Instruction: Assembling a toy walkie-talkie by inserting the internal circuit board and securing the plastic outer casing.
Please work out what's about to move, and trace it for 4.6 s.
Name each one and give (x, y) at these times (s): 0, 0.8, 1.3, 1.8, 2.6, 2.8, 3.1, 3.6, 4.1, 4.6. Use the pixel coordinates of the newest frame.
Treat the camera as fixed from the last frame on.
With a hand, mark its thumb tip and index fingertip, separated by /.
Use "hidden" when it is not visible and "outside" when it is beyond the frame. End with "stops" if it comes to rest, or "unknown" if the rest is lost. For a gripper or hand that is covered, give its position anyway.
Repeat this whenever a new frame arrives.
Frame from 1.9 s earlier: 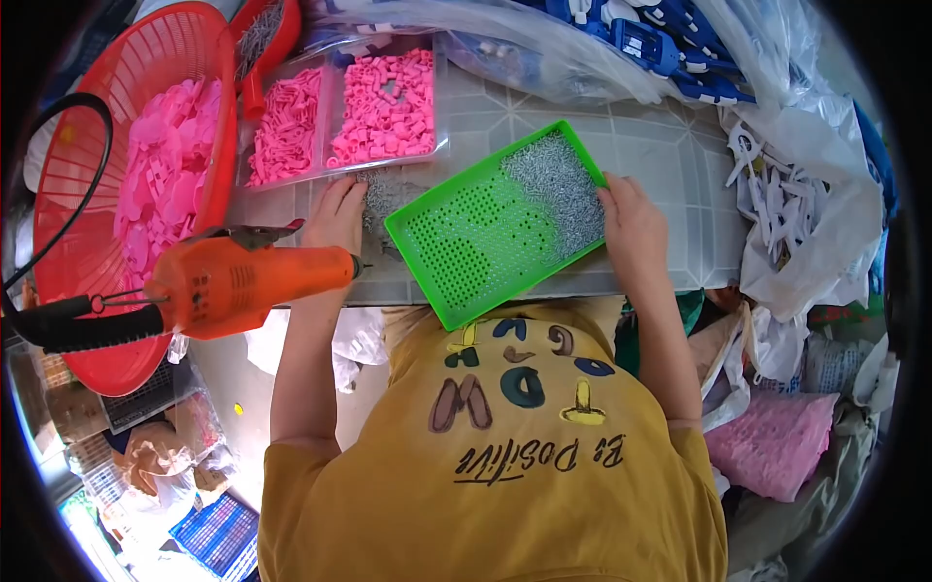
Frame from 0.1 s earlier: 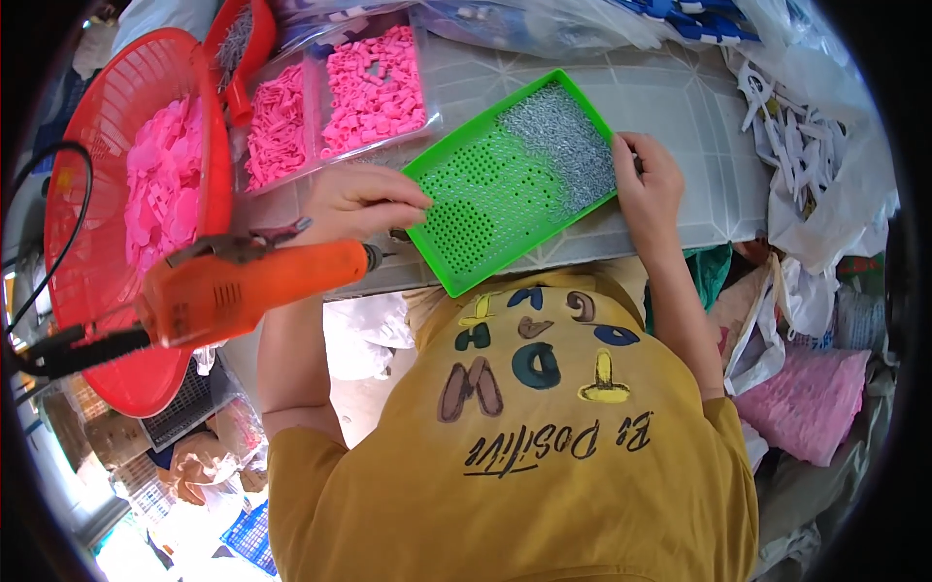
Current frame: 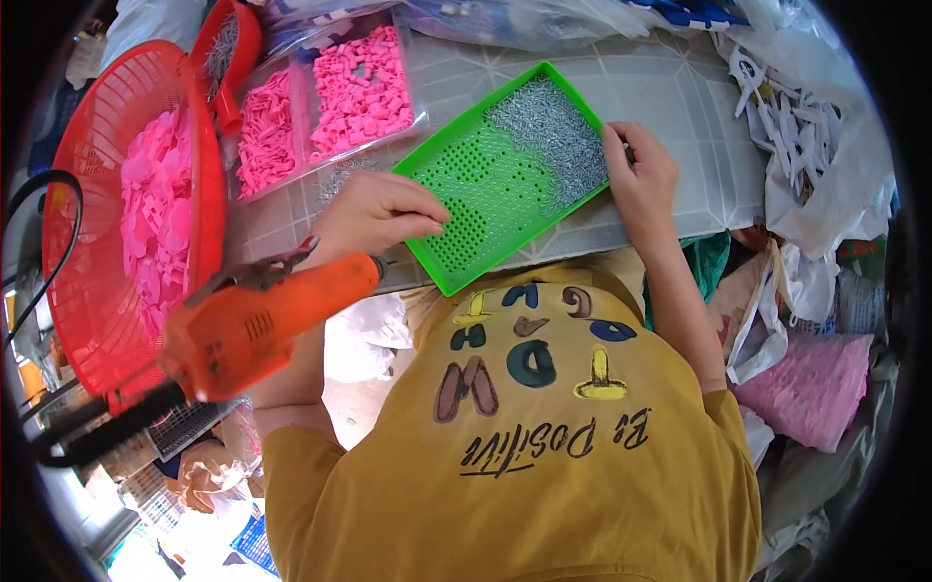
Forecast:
left hand: (430, 230)/(435, 217) (436, 243)/(448, 229) (432, 242)/(440, 227) (445, 237)/(443, 229) (433, 248)/(436, 236) (434, 246)/(434, 233) (450, 234)/(450, 227) (436, 233)/(437, 224) (450, 244)/(453, 237) (437, 255)/(438, 242)

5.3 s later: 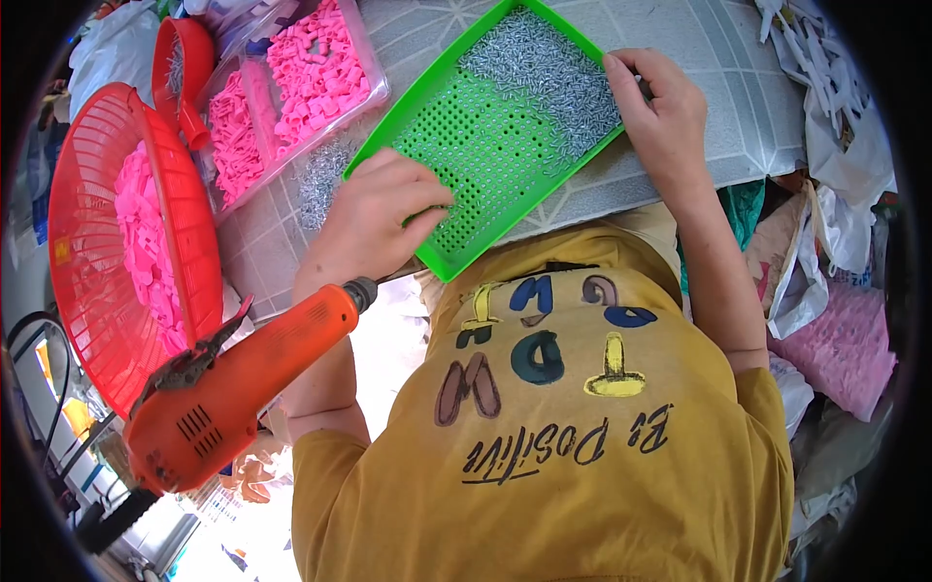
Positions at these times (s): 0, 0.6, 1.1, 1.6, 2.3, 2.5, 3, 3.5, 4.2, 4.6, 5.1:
green perforated screw tray: (484, 137) (484, 136) (485, 133) (485, 132) (502, 125) (510, 123) (511, 140) stops
bunch of white wired casings: hidden hidden hidden hidden hidden hidden (817, 47) (817, 47) hidden hidden (784, 58)
left hand: (436, 213)/(440, 201) (427, 218)/(424, 206) (448, 207)/(447, 197) (431, 211)/(436, 205) (410, 195)/(409, 182) (389, 200)/(383, 189) (398, 150)/(377, 160) (460, 150)/(436, 166) (501, 148)/(470, 162) (520, 159)/(485, 170) (525, 161)/(486, 174)
right hand: (611, 63)/(612, 62) (611, 63)/(612, 63) (612, 65)/(614, 63) (611, 63)/(612, 62) (616, 51)/(617, 49) (635, 53)/(622, 54) (792, 93)/(794, 84) (816, 82)/(839, 84) unknown

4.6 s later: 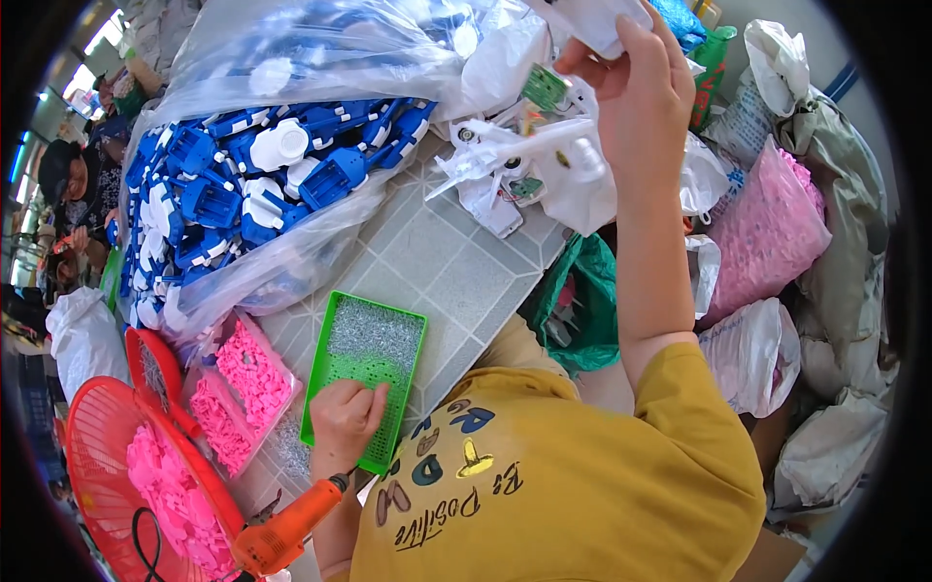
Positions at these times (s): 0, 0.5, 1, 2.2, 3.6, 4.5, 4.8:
white walkie-talkie back casing: (594, 17) (414, 166) (385, 302) (254, 341) (260, 349) (390, 333) (410, 276)
white walkie-talkie front casing with speaker: hidden (406, 239) (399, 231) (339, 342) (334, 360) (300, 337) (359, 345)
small wired circuit board: (545, 87) (401, 214) hidden hidden hidden hidden hidden
bunch of white wired casings: (517, 167) (476, 208) (472, 196) (451, 183) (456, 193) stops
left hand: (382, 389)/(367, 405) (385, 389)/(368, 407) (392, 338)/(363, 277) (230, 380)/(269, 295) (285, 391)/(266, 306) (365, 356)/(379, 300) (331, 344)/(310, 319)
right hand: (627, 23)/outside (441, 163)/(429, 153) (391, 287)/(378, 275) (432, 165)/(439, 148) (404, 262)/(397, 247) (402, 361)/(364, 266) (415, 309)/(390, 251)

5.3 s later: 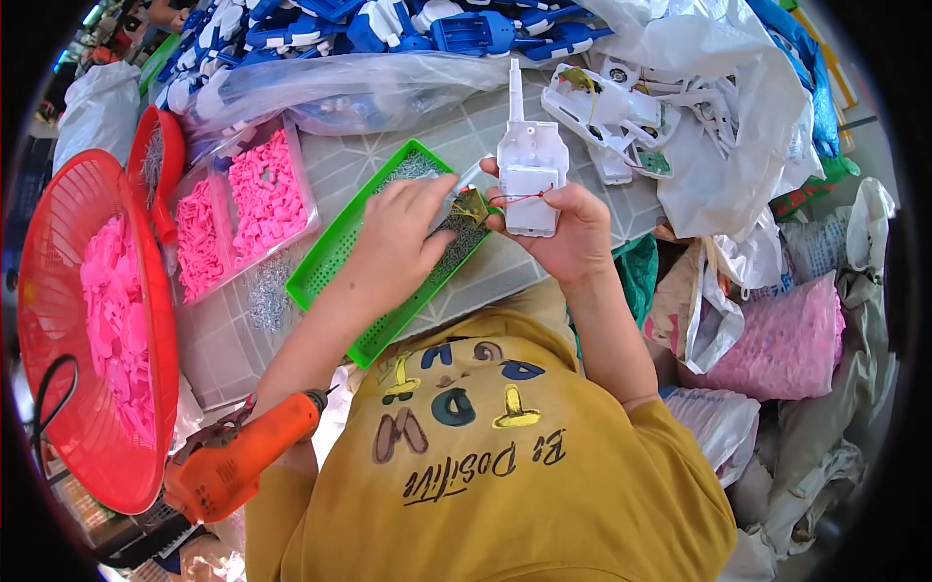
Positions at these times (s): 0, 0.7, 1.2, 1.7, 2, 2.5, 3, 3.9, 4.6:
white walkie-talkie back casing: (532, 176) (515, 181) (497, 189) (494, 192) (486, 195) (474, 206) (467, 216) (464, 230) (465, 234)
white walkie-talkie front casing with speaker: (441, 208) (408, 215) (417, 239) (412, 257) (412, 262) (421, 271) (416, 267) (415, 252) (419, 257)
small wired circuit board: (470, 207) (434, 175) (440, 188) (431, 198) (418, 191) (442, 204) (441, 193) (462, 206) (465, 207)
left hand: (447, 232)/(451, 184) (404, 208)/(402, 187) (426, 220)/(431, 197) (402, 207)/(405, 185) (392, 205)/(389, 183) (407, 212)/(410, 186) (416, 206)/(412, 188) (438, 218)/(433, 201) (435, 215)/(434, 200)
right hand: (558, 192)/(505, 144) (526, 186)/(506, 143) (463, 202)/(474, 164) (480, 202)/(476, 161) (501, 196)/(480, 157) (477, 212)/(461, 174) (472, 238)/(465, 165) (457, 259)/(458, 179) (489, 211)/(460, 183)

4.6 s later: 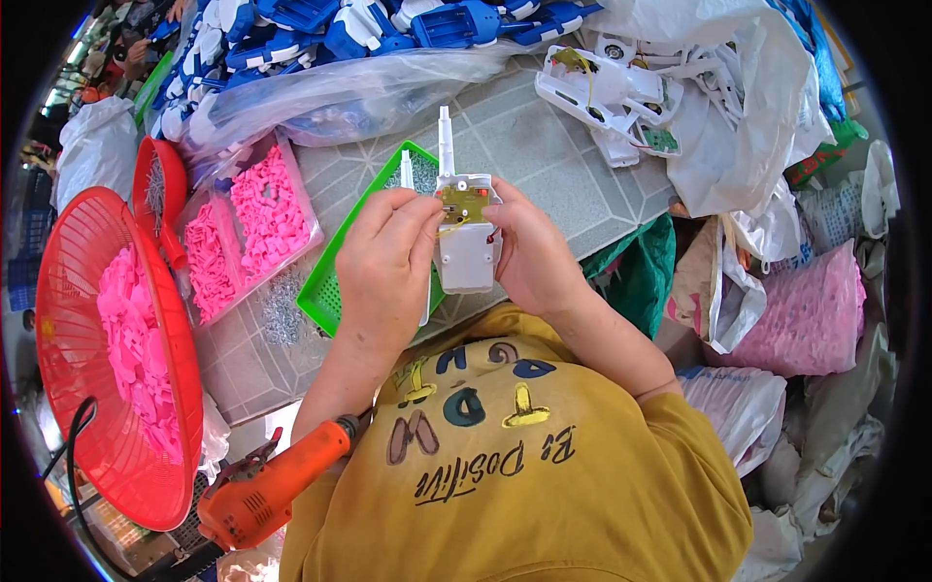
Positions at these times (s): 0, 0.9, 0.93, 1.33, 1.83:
white walkie-talkie front casing with speaker: (421, 262) (425, 240) stops

